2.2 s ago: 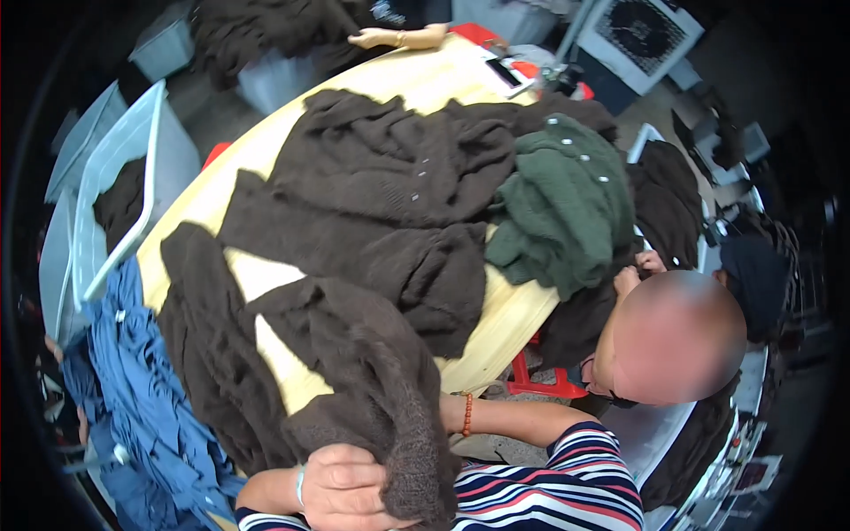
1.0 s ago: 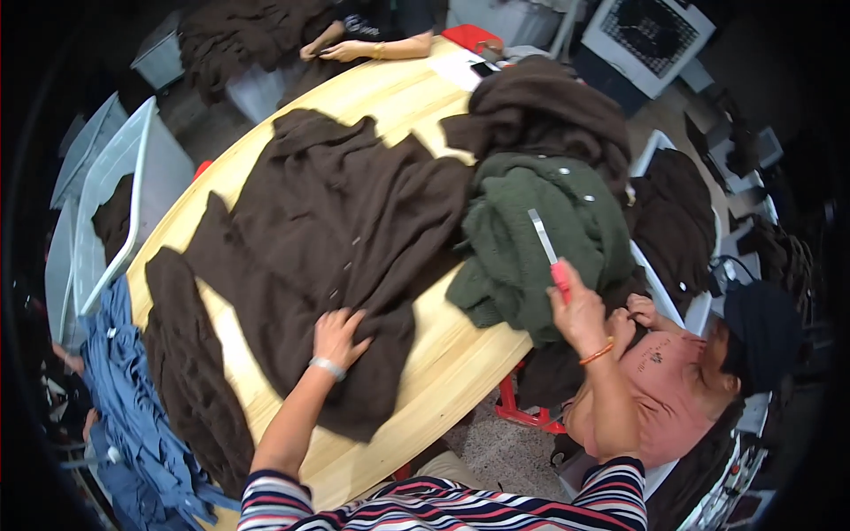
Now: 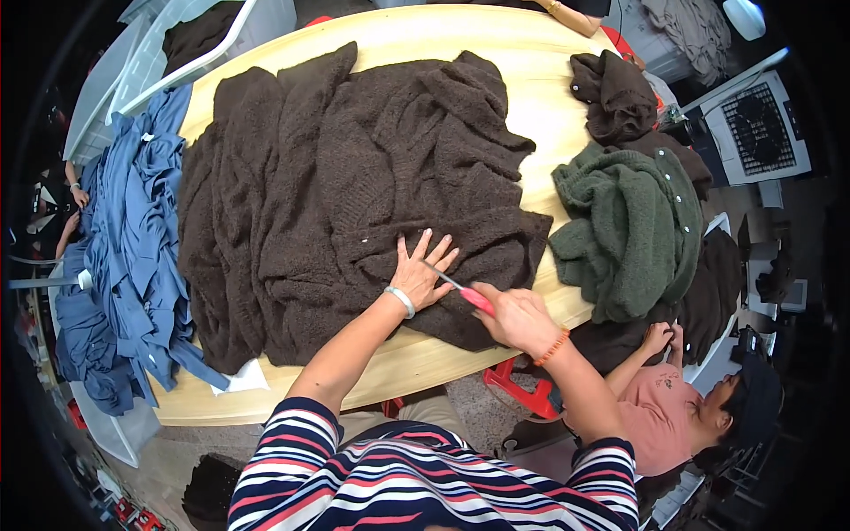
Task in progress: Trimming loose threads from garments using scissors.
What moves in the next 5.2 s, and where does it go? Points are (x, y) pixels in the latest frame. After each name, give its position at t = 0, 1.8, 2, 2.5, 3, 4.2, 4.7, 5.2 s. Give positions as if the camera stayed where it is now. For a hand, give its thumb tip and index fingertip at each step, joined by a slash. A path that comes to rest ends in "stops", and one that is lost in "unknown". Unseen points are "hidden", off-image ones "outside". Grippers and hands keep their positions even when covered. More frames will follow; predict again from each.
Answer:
red-handled thread trimmer: (465, 292) (426, 278) (459, 281) (452, 291) (428, 284) (402, 283) (438, 276) (449, 281)
left hand: (451, 286)/(455, 249) (442, 293)/(452, 261) (424, 272)/(428, 243) (352, 231)/(348, 178) (358, 225)/(356, 215) (353, 233)/(355, 240) (387, 211)/(376, 191) (395, 232)/(395, 205)
right hand: (478, 314)/(477, 285) (446, 294)/(450, 282) (470, 299)/(472, 283) (468, 312)/(467, 290) (448, 306)/(445, 283) (420, 304)/(426, 293) (451, 298)/(455, 287) (460, 302)/(463, 289)

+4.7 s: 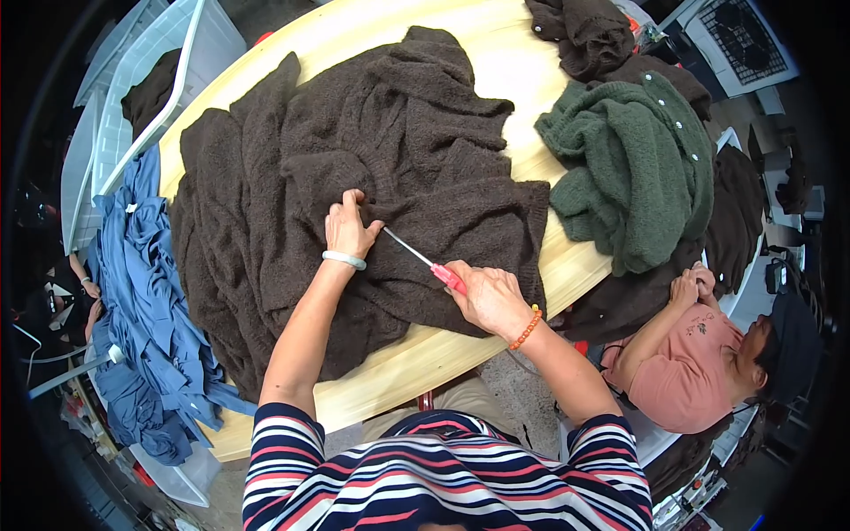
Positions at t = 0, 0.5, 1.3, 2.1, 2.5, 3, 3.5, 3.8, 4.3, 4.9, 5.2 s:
red-handled thread trimmer: (434, 267) (447, 269) (441, 279) (522, 258) (515, 248) (460, 236) (460, 291) (474, 293) (489, 270) (504, 280) (494, 301)
brown knit cardigan: (425, 192) (433, 190) (429, 189) (417, 224) (415, 230) (394, 239) (391, 264) (401, 259) (387, 248) (420, 216) (421, 217)
left hand: (371, 210)/(354, 194) (384, 230)/(376, 203) (389, 225)/(391, 224) (360, 300)/(336, 251) (325, 315)/(333, 293) (198, 392)/(208, 384) (487, 420)/(492, 391) (342, 375)/(329, 377) (408, 357)/(405, 311) (444, 297)/(442, 259) (447, 306)/(450, 276)
right hand: (452, 287)/(455, 274) (462, 289)/(464, 274) (464, 294)/(469, 283) (525, 280)/(528, 263) (519, 273)/(522, 254) (469, 264)/(471, 236) (466, 324)/(464, 291) (478, 322)/(477, 294) (487, 297)/(489, 279) (506, 300)/(512, 287) (504, 320)/(514, 309)

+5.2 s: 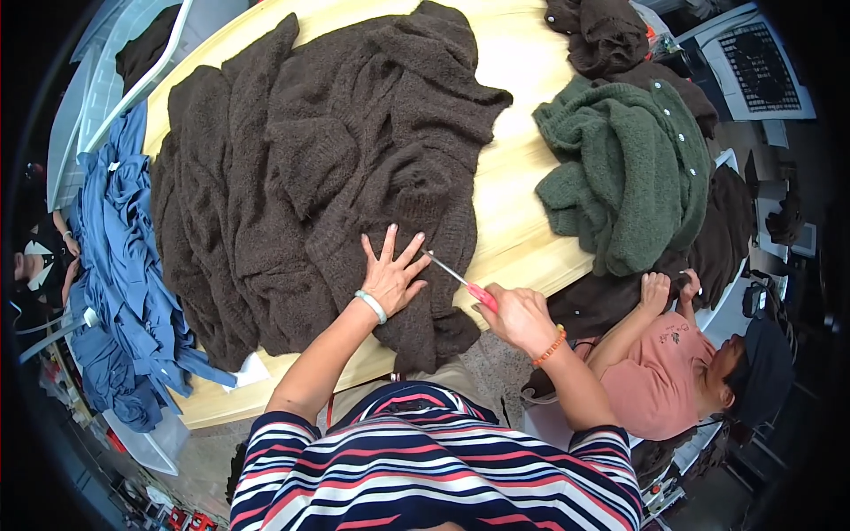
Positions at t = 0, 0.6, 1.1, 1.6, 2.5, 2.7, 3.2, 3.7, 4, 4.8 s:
red-handled thread trimmer: (470, 287) (437, 265) (461, 286) (441, 87) (561, 54) (606, 160) (504, 252) (474, 227) (450, 232) (408, 248)
brown knit cardigan: (405, 192) (412, 199) (413, 189) (416, 183) (426, 205) (411, 217) (392, 266) (397, 256) (396, 251) (401, 249)
left hand: (422, 285)/(428, 256) (421, 285)/(428, 257) (416, 284)/(421, 256) (384, 325)/(400, 307) (349, 181)/(336, 170) (240, 213)/(237, 197) (308, 278)/(298, 263) (294, 214)/(293, 214) (285, 214)/(282, 205) (320, 210)/(325, 201)
right hand: (478, 307)/(489, 297) (454, 287)/(468, 284) (473, 306)/(481, 297) (444, 124)/(458, 111) (537, 85)/(537, 70) (587, 193)/(590, 181) (507, 275)/(512, 260) (480, 256)/(477, 237) (459, 254)/(453, 232) (427, 268)/(431, 252)

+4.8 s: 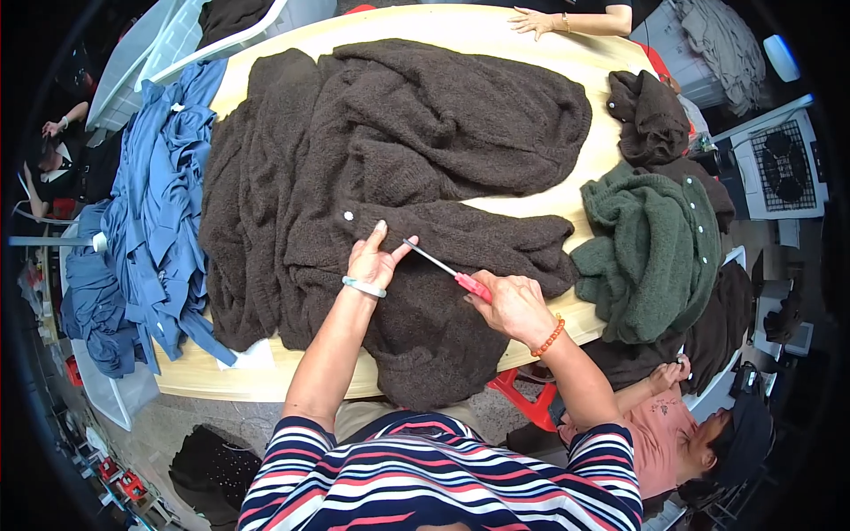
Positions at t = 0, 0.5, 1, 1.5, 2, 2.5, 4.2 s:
red-handled thread trimmer: (460, 277) (471, 286) (469, 293) (461, 283) (443, 297) (411, 243) hidden
brown knit cardigan: (445, 279) (446, 281) (439, 280) (432, 283) (430, 279) (433, 281) (727, 259)
left hand: (382, 222)/(386, 216) (387, 228)/(398, 225) (401, 239)/(397, 228) (379, 218)/(373, 215) (368, 227)/(371, 219) (349, 212)/(346, 203) (622, 295)/(643, 269)
right hand: (472, 298)/(479, 286) (483, 305)/(487, 294) (483, 311)/(492, 303) (475, 300)/(481, 290) (462, 315)/(469, 303) (428, 262)/(441, 259) (718, 280)/(724, 268)

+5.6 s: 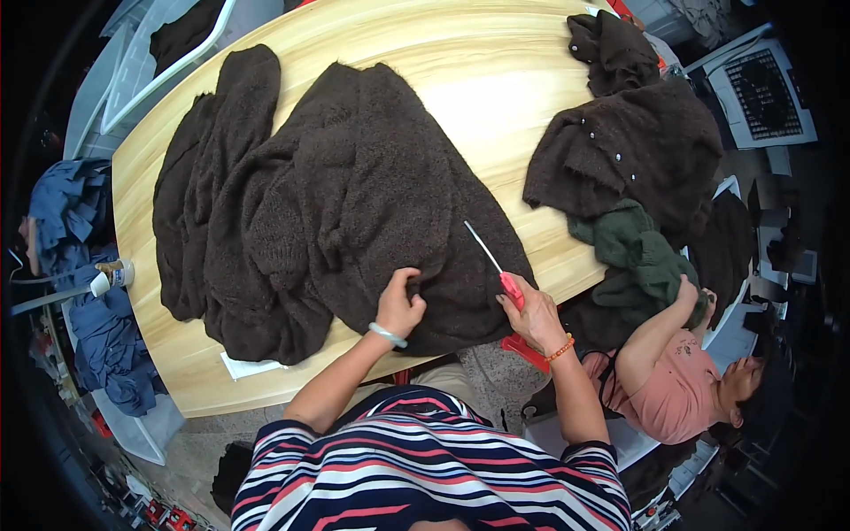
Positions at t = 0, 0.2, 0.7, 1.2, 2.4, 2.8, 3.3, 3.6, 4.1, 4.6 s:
red-handled thread trimmer: (503, 275) (493, 285) (467, 292) (443, 285) (458, 262) (448, 264) (486, 273) (484, 279) (455, 295) (457, 281)
brown knit cardigan: (398, 206) (399, 216) (403, 213) (407, 212) (417, 186) (421, 189) (417, 186) (410, 174) (418, 177) (417, 181)
left hand: (416, 298)/(414, 274) (369, 331)/(370, 312) (408, 241)/(398, 225) (402, 238)/(387, 242) (417, 210)/(405, 216) (405, 206)/(406, 214) (445, 209)/(417, 223) (429, 221)/(421, 210) (414, 239)/(413, 222) (413, 244)/(417, 228)
right hand: (501, 299)/(506, 274) (494, 308)/(497, 283) (473, 316)/(476, 289) (456, 307)/(465, 297) (471, 285)/(478, 276) (466, 283)/(477, 280) (494, 298)/(501, 287) (494, 303)/(501, 290) (474, 316)/(480, 309) (472, 302)/(480, 299)

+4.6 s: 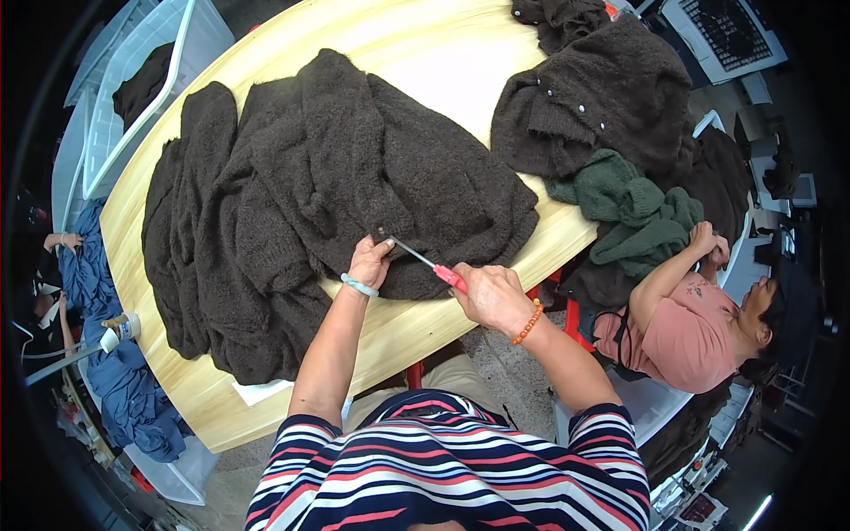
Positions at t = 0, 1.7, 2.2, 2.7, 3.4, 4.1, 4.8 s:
red-handled thread trimmer: (437, 268) (484, 194) (511, 218) (448, 232) (375, 260) (372, 280) (375, 295)
brown knit cardigan: (388, 179) (323, 213) (336, 191) (295, 221) (296, 224) (291, 231) (298, 225)
left hand: (392, 241)/(393, 225) (195, 367)/(188, 364) (391, 210)/(385, 185) (294, 255)/(286, 222) (315, 235)/(321, 233) (315, 263)/(307, 243) (325, 286)/(308, 249)
right hand: (456, 286)/(465, 282) (486, 222)/(495, 213) (511, 243)/(517, 231) (458, 250)/(458, 235) (395, 284)/(408, 276) (386, 303)/(395, 291) (386, 314)/(396, 306)

